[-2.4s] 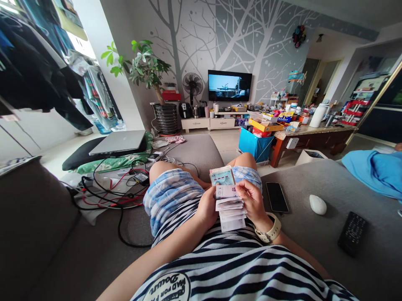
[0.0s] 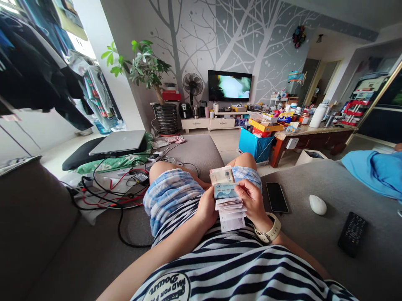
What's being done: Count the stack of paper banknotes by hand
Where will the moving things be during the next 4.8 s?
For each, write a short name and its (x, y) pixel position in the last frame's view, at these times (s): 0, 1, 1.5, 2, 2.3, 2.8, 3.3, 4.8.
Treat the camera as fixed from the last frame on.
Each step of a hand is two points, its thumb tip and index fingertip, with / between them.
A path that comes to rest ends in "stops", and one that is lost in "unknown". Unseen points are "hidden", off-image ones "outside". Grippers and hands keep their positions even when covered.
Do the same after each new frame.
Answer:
right hand: (236, 187)/(235, 193) (238, 187)/(237, 201) (235, 184)/(240, 184) (236, 185)/(241, 194) (235, 188)/(236, 194) (237, 189)/(236, 198) (241, 186)/(237, 200) (240, 187)/(240, 196)

